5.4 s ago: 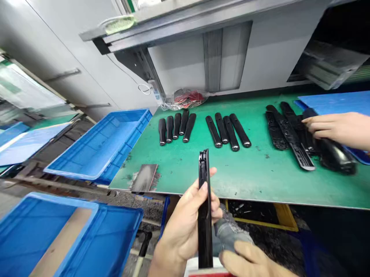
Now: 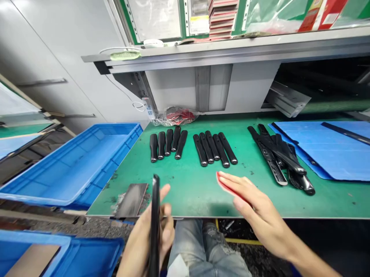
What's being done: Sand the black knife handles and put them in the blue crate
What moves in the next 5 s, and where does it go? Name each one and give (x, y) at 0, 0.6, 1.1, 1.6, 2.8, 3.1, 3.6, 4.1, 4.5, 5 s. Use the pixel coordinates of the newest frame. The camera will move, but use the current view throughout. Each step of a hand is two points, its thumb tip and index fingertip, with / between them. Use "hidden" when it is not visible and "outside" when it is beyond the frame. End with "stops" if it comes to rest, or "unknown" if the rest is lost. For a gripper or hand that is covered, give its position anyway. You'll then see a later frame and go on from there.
red-backed sanding pad: (227, 185) (243, 239) (238, 223) (234, 209) (214, 265) (256, 230) (246, 245) (239, 194) (236, 166) (235, 215)
black knife handle: (155, 227) (192, 223) (197, 226) (185, 244) (182, 246) (184, 229) (200, 238) (200, 236) (217, 263) (190, 231)
left hand: (165, 206)/(178, 191) (180, 187)/(187, 183) (180, 189)/(181, 195) (175, 198)/(173, 206) (176, 196)/(174, 204) (166, 189)/(184, 200) (194, 188)/(205, 181) (196, 188)/(208, 184) (202, 235)/(204, 213) (197, 201)/(187, 190)
right hand: (232, 194)/(221, 180) (257, 234)/(243, 210) unknown

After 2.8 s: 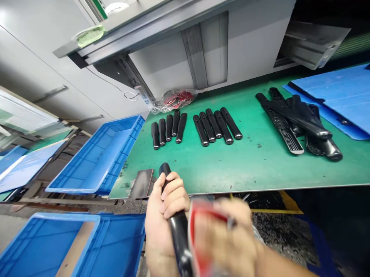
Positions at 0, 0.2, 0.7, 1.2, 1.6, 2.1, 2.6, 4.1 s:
red-backed sanding pad: (205, 235) (248, 202) (238, 217) (232, 168) (228, 138) (227, 189) (234, 148) (237, 191)
black knife handle: (176, 219) (170, 205) (197, 211) (196, 210) (204, 234) (188, 206) (147, 209) (175, 195)
left hand: (169, 176)/(165, 183) (153, 171)/(166, 179) (188, 167)/(201, 159) (190, 167)/(204, 161) (188, 210)/(196, 189) (192, 179)/(186, 170) (157, 195)/(168, 177) (157, 165)/(182, 160)
right hand: (200, 212)/(193, 199) (253, 213)/(241, 183) (248, 241)/(229, 205) unknown

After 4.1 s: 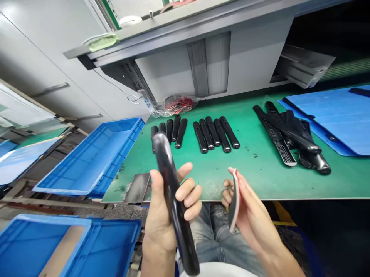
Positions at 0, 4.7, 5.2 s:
red-backed sanding pad: (234, 200) (238, 169) (233, 167)
black knife handle: (175, 202) (178, 134) (178, 134)
right hand: (241, 179)/(229, 172) (250, 170)/(233, 160) unknown

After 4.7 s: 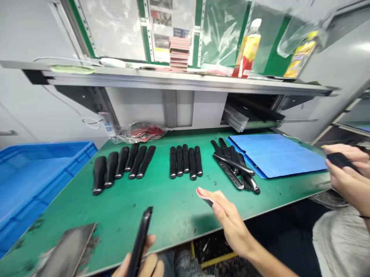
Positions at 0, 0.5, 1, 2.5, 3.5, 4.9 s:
red-backed sanding pad: (205, 199) (201, 198) (197, 196) hidden (197, 276) (254, 229)
black knife handle: hidden hidden outside outside (146, 251) (152, 165)

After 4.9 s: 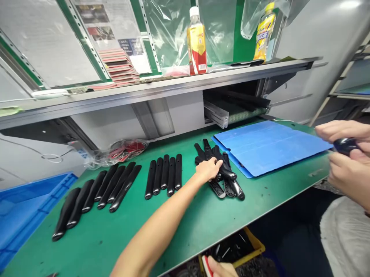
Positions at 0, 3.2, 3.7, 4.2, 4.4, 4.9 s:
red-backed sanding pad: (207, 267) (143, 226) outside outside (242, 234) outside
black knife handle: (219, 168) outside outside outside outside outside
left hand: (222, 161)/(215, 163) outside outside (114, 273)/(128, 255) (155, 239)/(163, 226) outside
right hand: (323, 183)/(312, 175) (149, 232)/(139, 222) outside outside (229, 231)/(229, 218) (286, 263)/(273, 264)

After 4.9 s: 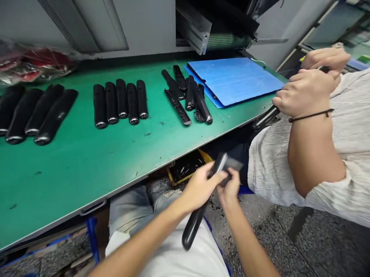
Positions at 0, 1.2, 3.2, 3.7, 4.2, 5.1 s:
red-backed sanding pad: (232, 167) (196, 202) (149, 150) (132, 154) (109, 160) hidden
black knife handle: (204, 200) (155, 228) (34, 209) (75, 177) outside (3, 199)
left hand: (224, 163)/(227, 162) (151, 178)/(168, 173) (27, 188)/(52, 172) (35, 166)/(97, 155) outside outside
right hand: (230, 153)/(222, 155) (191, 211)/(187, 191) (157, 142)/(143, 139) unknown

